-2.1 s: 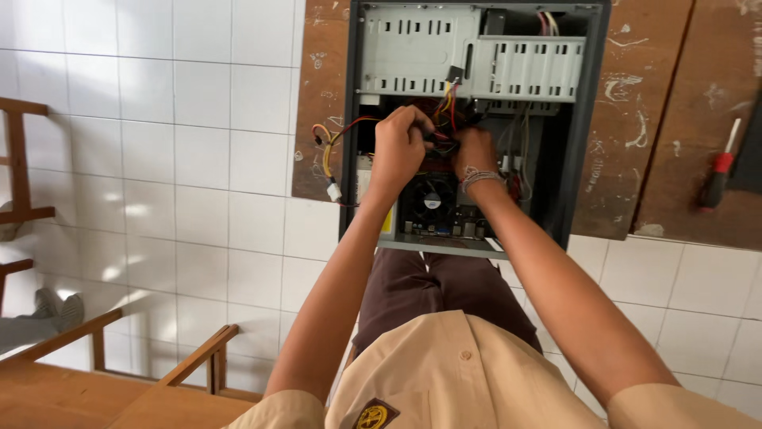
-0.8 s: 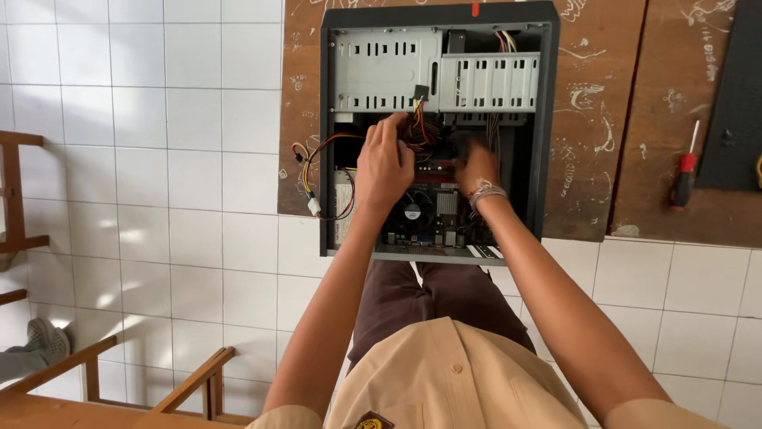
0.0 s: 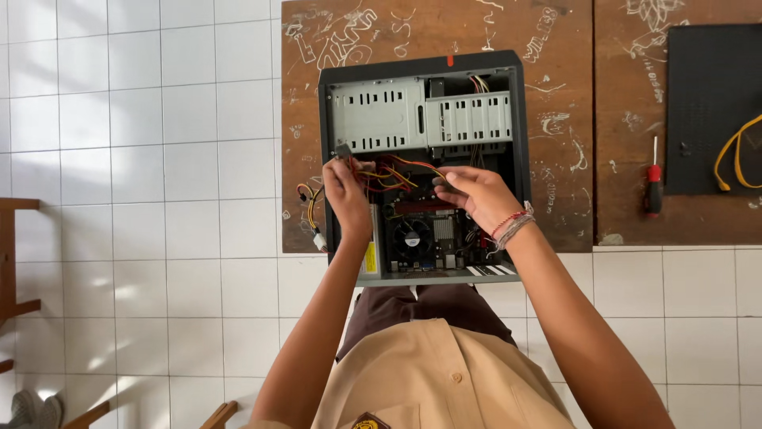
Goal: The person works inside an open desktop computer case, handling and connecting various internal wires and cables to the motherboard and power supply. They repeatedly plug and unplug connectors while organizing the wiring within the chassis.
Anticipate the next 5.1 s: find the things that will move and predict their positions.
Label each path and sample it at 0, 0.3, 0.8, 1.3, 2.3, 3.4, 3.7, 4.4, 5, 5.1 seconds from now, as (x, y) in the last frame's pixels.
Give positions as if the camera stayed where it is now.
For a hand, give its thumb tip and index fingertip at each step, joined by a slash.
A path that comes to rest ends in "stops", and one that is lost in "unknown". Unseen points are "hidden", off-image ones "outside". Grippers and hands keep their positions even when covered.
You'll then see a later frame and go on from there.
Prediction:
bundle of multicolored power supply cables: (381, 174) (378, 172) (370, 160) (383, 167) (355, 171) (356, 176) (341, 180) (341, 176) (379, 178) (384, 181)
yellow and black power cable: hidden hidden hidden hidden (413, 196) (400, 218) (414, 227) (430, 218) (400, 227) (400, 227)
left hand: (337, 166)/(348, 162) (364, 155)/(339, 139) (327, 125)/(318, 111) (379, 139)/(371, 130) (329, 143)/(336, 141) (340, 155)/(340, 151) (307, 159)/(309, 156) (304, 147)/(303, 150) (384, 169)/(376, 161) (394, 171)/(388, 162)
right hand: (447, 176)/(439, 171) (452, 171)/(442, 158) (453, 167)/(447, 151) (395, 132)/(388, 116) (451, 198)/(439, 196) (444, 233)/(437, 224) (464, 254)/(453, 248) (485, 241)/(478, 231) (401, 175)/(422, 129) (396, 157)/(394, 148)

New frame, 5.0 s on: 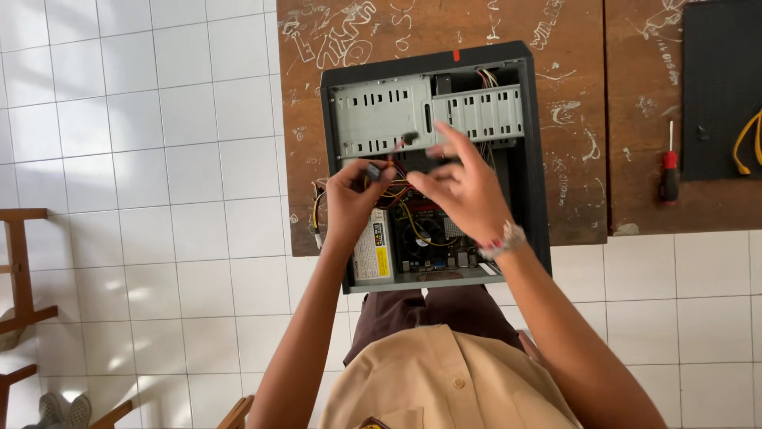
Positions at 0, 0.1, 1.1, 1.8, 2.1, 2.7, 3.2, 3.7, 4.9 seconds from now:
bundle of multicolored power supply cables: (391, 181) (396, 185) (396, 182) (394, 173) (391, 165) (389, 166) (391, 166) (393, 177) (389, 184)
left hand: (395, 172)/(386, 164) (406, 174)/(400, 165) (385, 191)/(383, 183) (379, 188)/(381, 186) (385, 190)/(386, 186) (395, 191)/(393, 182) (394, 189)/(392, 181) (391, 188)/(388, 184) (386, 188)/(384, 187)
right hand: (416, 181)/(434, 131) (408, 161)/(405, 151) (414, 196)/(411, 185) (417, 187)/(416, 177) (416, 185)/(417, 180) (406, 190)/(405, 176) (416, 184)/(414, 173) (420, 199)/(415, 190) (421, 192)/(411, 187)

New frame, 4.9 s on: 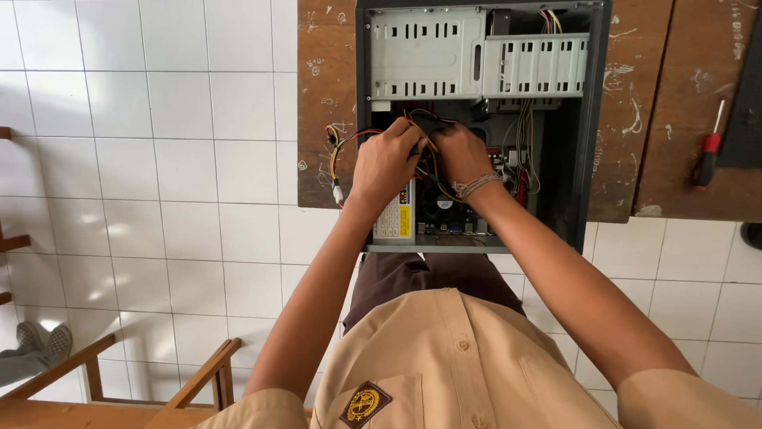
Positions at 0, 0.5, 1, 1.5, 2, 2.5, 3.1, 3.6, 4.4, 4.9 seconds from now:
bundle of multicolored power supply cables: (420, 137) (420, 139) (437, 132) (449, 150) (448, 149) (444, 137) (442, 134) (443, 133) (448, 134) (443, 140)
yellow and black power cable: (441, 187) (441, 187) (441, 187) (441, 187) (441, 187) (444, 198) (477, 159) (478, 159) (426, 174) (426, 174)
left hand: (422, 140)/(419, 139) (421, 136)/(417, 137) (429, 142)/(430, 134) (441, 151)/(445, 144) (441, 144)/(447, 140) (430, 133)/(439, 130) (428, 131)/(436, 127) (430, 133)/(436, 128) (436, 140)/(440, 132) (438, 142)/(439, 137)
right hand: (450, 149)/(439, 143) (448, 151)/(438, 144) (491, 158)/(490, 147) (490, 179)/(484, 164) (485, 196)/(480, 171) (483, 212)/(474, 196) (496, 198)/(488, 185) (488, 196)/(483, 184) (495, 153)/(490, 136) (476, 167)/(473, 150)

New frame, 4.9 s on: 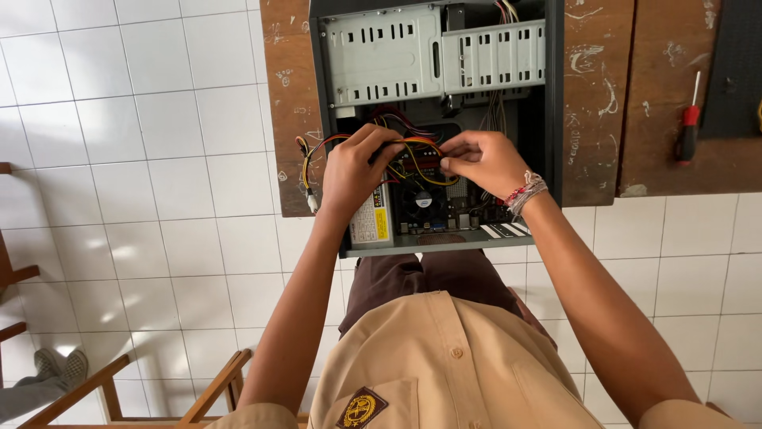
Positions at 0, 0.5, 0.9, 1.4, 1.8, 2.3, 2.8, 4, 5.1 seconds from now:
bundle of multicolored power supply cables: (407, 141) (400, 144) (390, 142) stops
left hand: (399, 143)/(401, 138) (400, 147)/(401, 133) (394, 145)/(394, 128) stops
right hand: (444, 164)/(441, 147) (417, 164)/(419, 147) (409, 155)/(408, 146) (415, 150)/(418, 156) (416, 149)/(417, 156) (411, 150)/(406, 147) (411, 148)/(404, 133) (412, 149)/(416, 151) (412, 150)/(414, 148)

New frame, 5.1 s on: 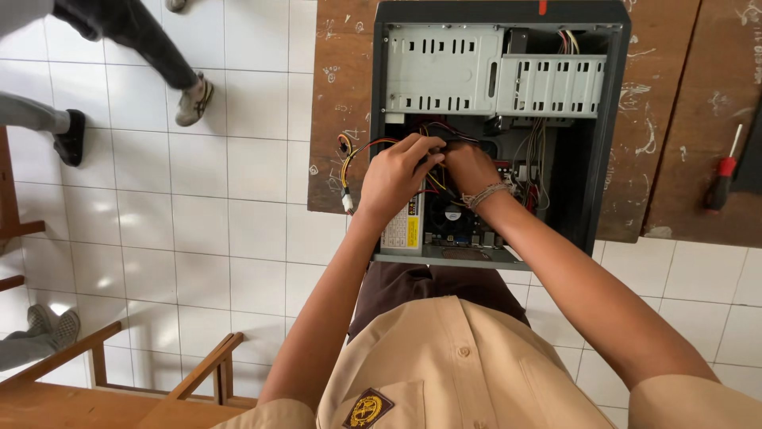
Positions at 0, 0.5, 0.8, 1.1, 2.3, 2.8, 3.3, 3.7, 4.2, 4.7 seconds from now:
left hand: (440, 155)/(442, 140) (439, 156)/(441, 141) (437, 156)/(440, 143) (439, 156)/(442, 143) (427, 177)/(446, 160) (421, 187)/(437, 175) stops
right hand: (449, 163)/(451, 161) (455, 163)/(446, 159) (457, 163)/(447, 157) (454, 164)/(449, 158) (459, 179)/(453, 157) (457, 157)/(452, 152) (461, 160)/(456, 156) (456, 161)/(455, 154) (454, 167)/(451, 165) (454, 159)/(453, 162)

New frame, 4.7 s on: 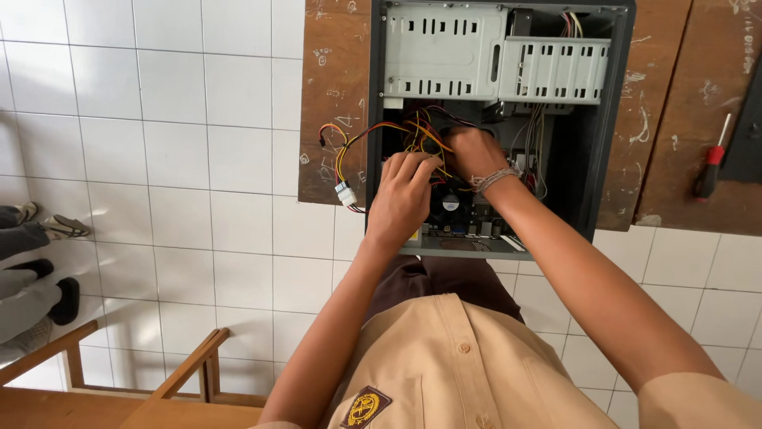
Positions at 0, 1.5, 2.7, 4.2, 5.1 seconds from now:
right hand: (453, 147)/(452, 150) (459, 145)/(455, 148) (458, 147)/(452, 144) (430, 130)/(432, 130) (442, 138)/(441, 146)

